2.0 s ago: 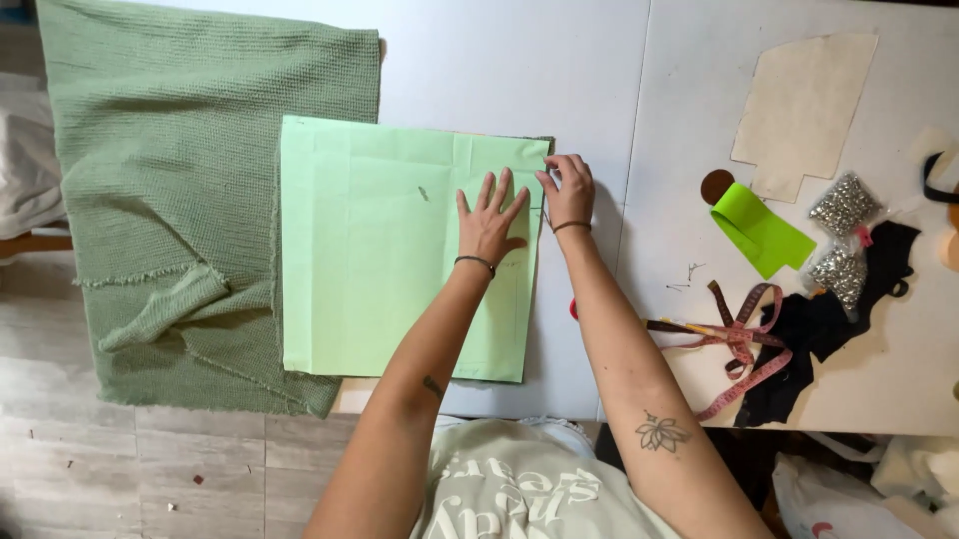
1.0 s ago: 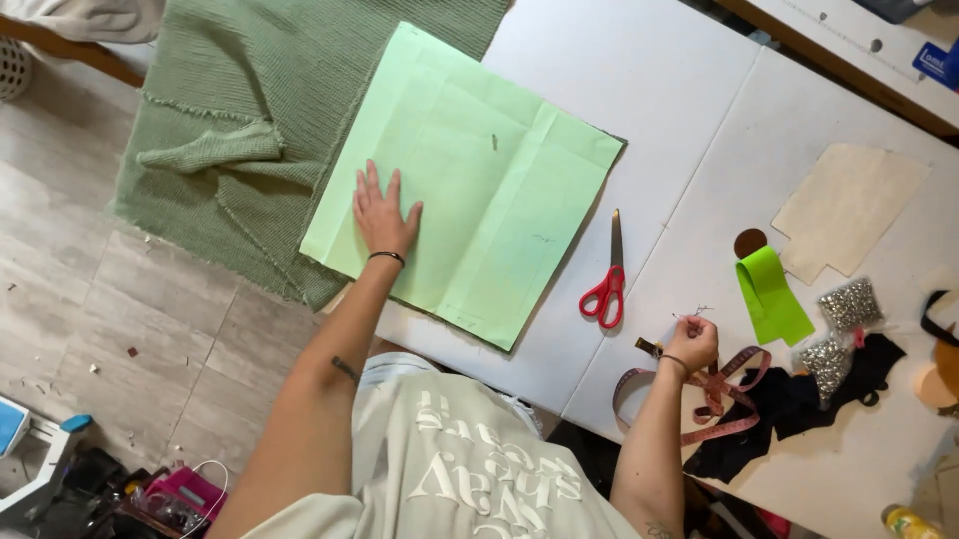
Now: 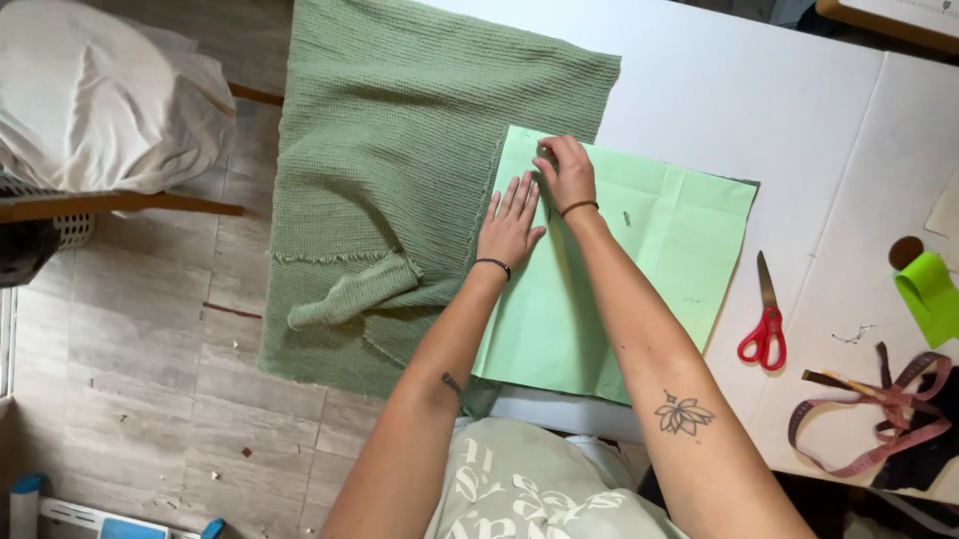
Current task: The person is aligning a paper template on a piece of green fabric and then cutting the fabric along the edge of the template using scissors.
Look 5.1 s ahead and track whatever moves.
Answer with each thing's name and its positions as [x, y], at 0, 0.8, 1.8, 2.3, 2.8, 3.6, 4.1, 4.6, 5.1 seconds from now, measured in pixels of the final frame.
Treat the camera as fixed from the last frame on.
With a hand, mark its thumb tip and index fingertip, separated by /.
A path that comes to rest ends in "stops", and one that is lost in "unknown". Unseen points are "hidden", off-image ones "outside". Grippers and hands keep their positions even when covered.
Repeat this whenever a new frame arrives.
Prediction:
light green paper template: [617, 269] [615, 274] [600, 273] [565, 246] [570, 257] [602, 276] [596, 276] [587, 262] [559, 234]
left hand: [546, 228]/[537, 186] [547, 226]/[538, 185] [538, 227]/[529, 183] [477, 302]/[438, 284] [455, 316]/[431, 302] [453, 342]/[456, 343] [462, 345]/[457, 346] [447, 345]/[429, 344] [461, 331]/[432, 326]
right hand: [534, 158]/[540, 142] [543, 149]/[550, 143] [683, 256]/[697, 255] [815, 347]/[831, 354] [805, 346]/[812, 349] [470, 378]/[473, 372] [462, 369]/[470, 373] [637, 378]/[648, 381] [797, 338]/[812, 346]

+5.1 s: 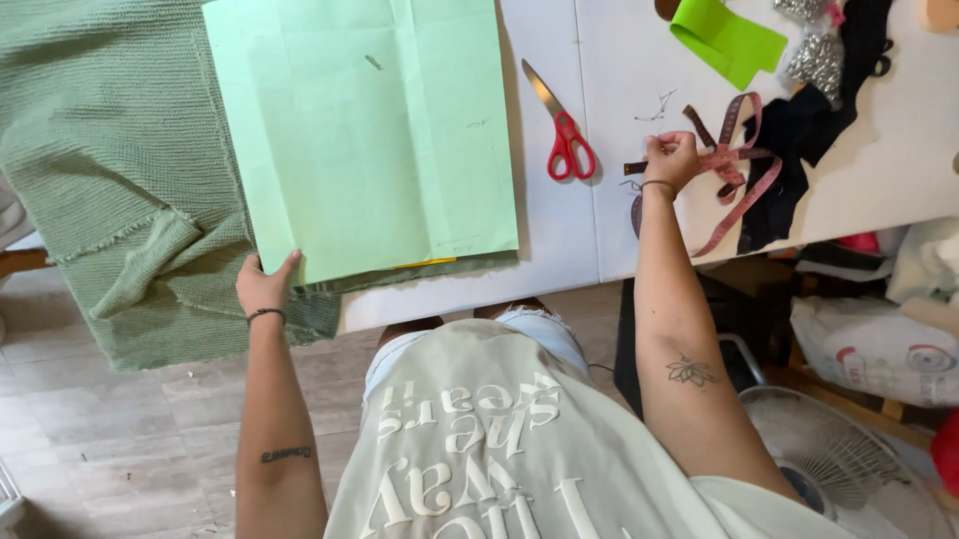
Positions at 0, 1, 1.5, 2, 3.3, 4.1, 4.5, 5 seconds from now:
light green paper template: [367, 123] [89, 146] [85, 149] [165, 227] stops
cut square of green knit fabric: [412, 271] [380, 157] [418, 171] [399, 190] [438, 208] [433, 213] [429, 209] [426, 209]
left hand: [301, 253]/[276, 260] [116, 317]/[90, 315] [144, 297]/[139, 292] [313, 283]/[289, 267] [362, 313]/[345, 304] [357, 281]/[352, 286] [354, 272]/[351, 281] [354, 286]/[350, 286]
right hand: [650, 136]/[663, 137] [501, 234]/[517, 229] [596, 221]/[609, 231] [575, 221]/[576, 227] [576, 248]/[581, 238] [567, 273]/[567, 249] [573, 243]/[582, 238] [584, 245]/[584, 238]

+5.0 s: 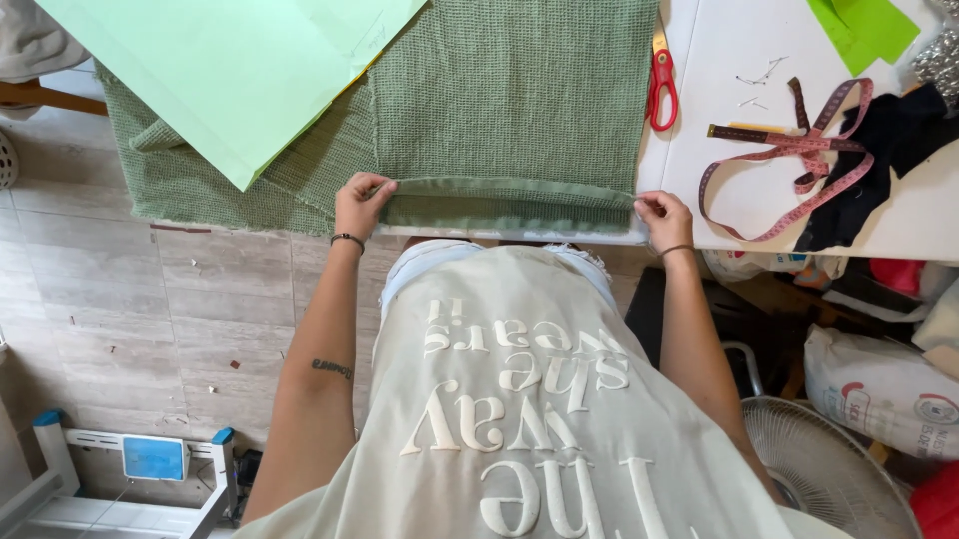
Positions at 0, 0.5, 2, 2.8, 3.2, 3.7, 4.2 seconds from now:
cut square of green knit fabric: [509, 99] [513, 104] [509, 41] [507, 57] [510, 41] [520, 50] [568, 56]
red-handled scissors: [661, 72] [661, 72] [661, 72] [665, 70] [664, 75] [703, 157] [681, 194]
left hand: [398, 184]/[393, 183] [405, 201]/[377, 194] [365, 117]/[354, 114] [570, 174]/[562, 185] [582, 174]/[570, 182] [615, 184]/[607, 189] [620, 179]/[621, 183]
right hand: [636, 204]/[638, 196] [620, 205]/[642, 200] [597, 170]/[602, 169] [642, 103]/[668, 90] [645, 118]/[674, 101] [700, 177]/[700, 180] [680, 202]/[701, 216]

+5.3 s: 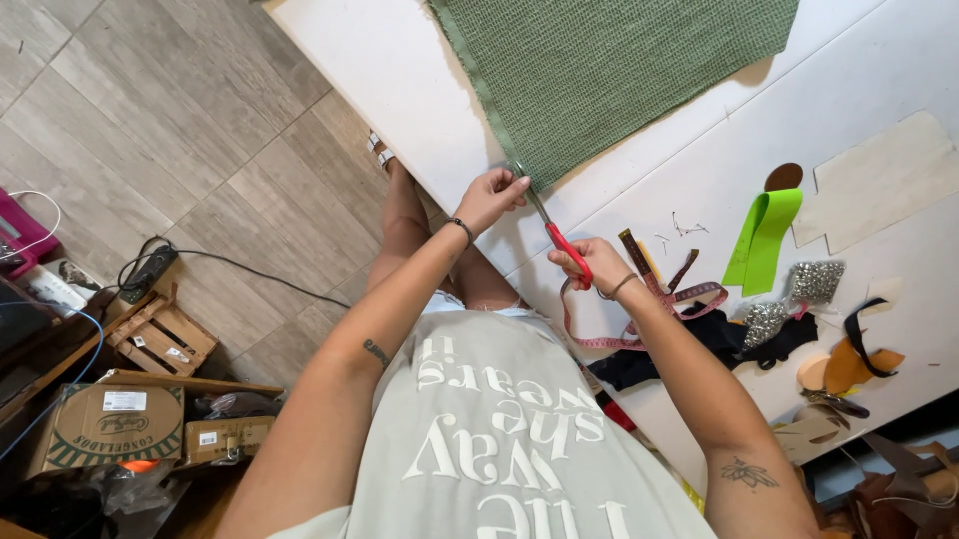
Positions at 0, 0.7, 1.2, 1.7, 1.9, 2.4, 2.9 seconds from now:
red-handled scissors: [551, 229] [543, 210] [542, 210] [534, 188] [534, 187] [532, 180] [524, 168]
left hand: [527, 182]/[521, 190] [524, 186]/[522, 190] [526, 191]/[522, 194] [527, 196]/[522, 197] [527, 195]/[523, 197] [528, 201]/[524, 201] [527, 204]/[526, 199]
right hand: [547, 253]/[569, 272] [538, 227]/[557, 251] [537, 234]/[562, 256] [529, 202]/[545, 229] [529, 207]/[551, 231] [527, 195]/[545, 223] [513, 189]/[538, 212]

